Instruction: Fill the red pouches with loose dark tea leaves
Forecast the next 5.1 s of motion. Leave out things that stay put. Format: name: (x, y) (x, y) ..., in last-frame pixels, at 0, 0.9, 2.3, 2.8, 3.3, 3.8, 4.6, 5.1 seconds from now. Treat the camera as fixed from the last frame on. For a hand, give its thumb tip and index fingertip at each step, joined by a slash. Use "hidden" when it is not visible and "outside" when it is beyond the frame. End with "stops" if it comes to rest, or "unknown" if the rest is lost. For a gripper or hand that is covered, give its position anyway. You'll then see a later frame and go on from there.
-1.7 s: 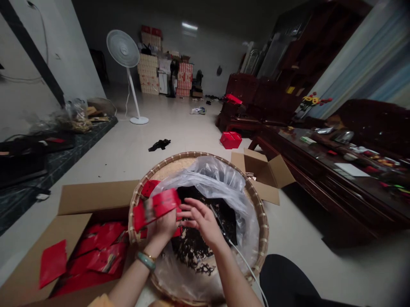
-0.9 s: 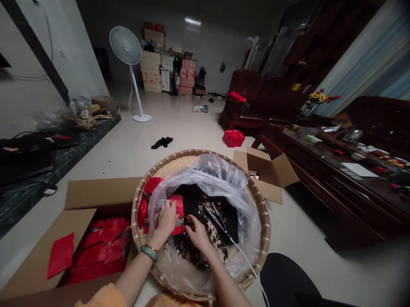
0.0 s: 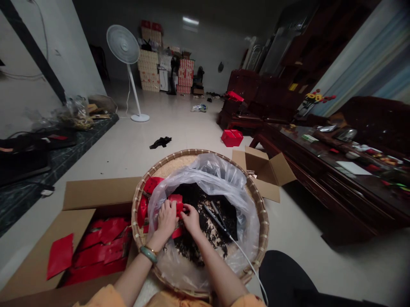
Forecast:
red foil tea pouch: (177, 212) (189, 212) (196, 214) (197, 212) (193, 212) (192, 216) (177, 211) (175, 212)
left hand: (174, 216)/(176, 207) (189, 207)/(192, 204) (191, 203)/(193, 202) (192, 220)/(199, 203) (191, 220)/(190, 202) (198, 228)/(201, 220) (184, 201)/(182, 200) (183, 202)/(181, 201)
right hand: (183, 213)/(181, 206) (197, 206)/(195, 194) (209, 207)/(197, 208) (204, 205)/(195, 209) (204, 207)/(199, 216) (195, 210)/(194, 220) (187, 237)/(191, 211) (187, 223)/(187, 222)

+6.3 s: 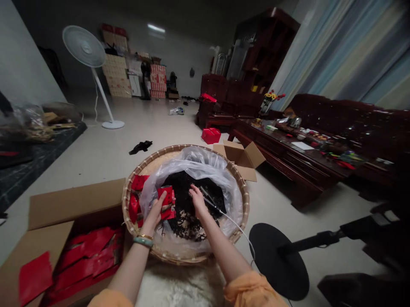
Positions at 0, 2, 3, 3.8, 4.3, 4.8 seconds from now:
red foil tea pouch: (167, 203) (168, 202) (168, 202) (171, 198) (175, 198) (175, 198)
left hand: (168, 191)/(171, 193) (165, 190)/(173, 193) (167, 192)/(172, 193) (178, 195)/(171, 188) (183, 201)/(176, 192) (183, 201)/(174, 191)
right hand: (193, 189)/(192, 186) (188, 185)/(192, 176) (194, 192)/(189, 179) (200, 193)/(198, 185) (198, 208)/(193, 200) (195, 203)/(192, 191)

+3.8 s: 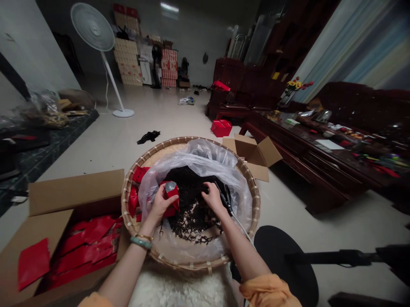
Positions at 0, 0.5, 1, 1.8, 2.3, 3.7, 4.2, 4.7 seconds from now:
red foil tea pouch: (171, 197) (175, 197) (175, 196) (181, 195) (187, 192) (179, 191) (190, 192) (188, 192)
handful of dark tea leaves: hidden hidden (199, 195) (205, 189) (210, 178) (201, 193) (207, 180) hidden
left hand: (178, 195)/(172, 185) (183, 201)/(177, 190) (184, 201)/(175, 188) (188, 201)/(181, 187) (193, 196)/(185, 184) (188, 193)/(178, 182) (197, 195)/(190, 182) (196, 193)/(189, 181)
right hand: (204, 192)/(202, 183) (200, 208)/(196, 199) (198, 202)/(196, 189) (208, 184)/(205, 186) (220, 171)/(211, 172) (202, 197)/(198, 191) (207, 185)/(205, 178) (208, 182)/(204, 176)

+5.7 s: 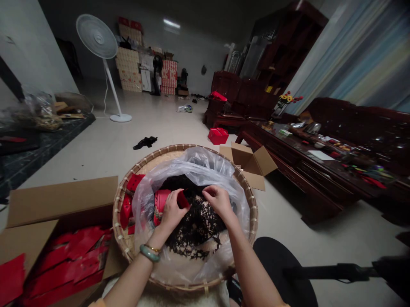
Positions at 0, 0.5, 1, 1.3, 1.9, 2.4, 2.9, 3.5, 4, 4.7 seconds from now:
red foil tea pouch: (183, 201) (184, 203) (189, 213) (189, 210) (192, 205) (188, 204) (187, 211) (193, 211) (192, 215) (192, 210)
left hand: (188, 203)/(184, 190) (190, 205)/(185, 191) (192, 218)/(193, 197) (191, 211)/(193, 196) (193, 212)/(192, 199) (195, 211)/(192, 203) (192, 216)/(191, 205) (192, 198)/(193, 199) (194, 203)/(194, 202) (196, 229)/(193, 221)
right hand: (202, 193)/(200, 193) (196, 200)/(193, 201) (198, 205)/(190, 204) (196, 201)/(195, 203) (193, 196)/(197, 206) (194, 199)/(192, 198) (197, 221)/(194, 201) (197, 198)/(197, 198) (194, 200)/(197, 207) (201, 197)/(201, 203)

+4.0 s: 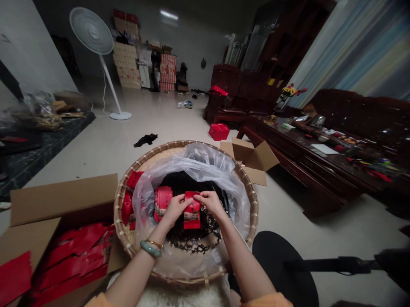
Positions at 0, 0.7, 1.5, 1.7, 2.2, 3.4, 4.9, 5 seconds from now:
red foil tea pouch: (192, 211) (192, 206) (190, 213) (189, 211) (188, 211) (188, 220) (188, 213) (189, 216)
black corded heat sealer: hidden hidden hidden (217, 198) (218, 196) (201, 203) (203, 196) (200, 198)
left hand: (194, 199)/(194, 198) (196, 224)/(193, 216) (197, 204)/(195, 201) (194, 203)/(192, 200) (194, 204)/(192, 201) (190, 197)/(193, 195) (196, 208)/(194, 202) (198, 208)/(196, 202)
right hand: (194, 196)/(197, 203) (200, 193)/(201, 199) (194, 196)/(196, 201) (208, 194)/(211, 189) (220, 202)/(222, 194) (201, 206)/(198, 204) (203, 199)/(202, 195) (199, 200)/(198, 198)

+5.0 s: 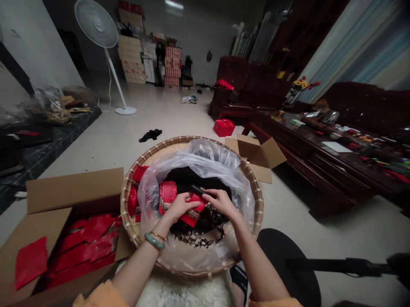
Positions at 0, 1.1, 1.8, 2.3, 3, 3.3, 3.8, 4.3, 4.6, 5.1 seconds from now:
red foil tea pouch: (193, 211) (190, 210) (190, 210) (191, 216) (155, 190) hidden hidden hidden hidden hidden
red foil tea pouch: hidden hidden hidden hidden hidden (170, 196) (173, 198) (179, 202) (181, 207) (186, 198)
black corded heat sealer: (204, 194) (201, 195) (210, 201) (213, 203) (219, 207) stops
left hand: (201, 204)/(200, 197) (197, 194)/(197, 190) (195, 195)/(194, 197) (193, 196)/(195, 199) (172, 197)/(170, 188) (169, 200)/(167, 191) (173, 191)/(172, 187) (179, 194)/(178, 190) (183, 197)/(183, 194) (178, 190)/(182, 190)
right hand: (203, 196)/(201, 193) (199, 198)/(198, 196) (201, 198)/(202, 196) (200, 198)/(199, 205) (188, 188)/(186, 180) (185, 196)/(183, 192) (193, 193)/(192, 179) (190, 197)/(185, 185) (190, 195)/(190, 198) (189, 198)/(185, 197)

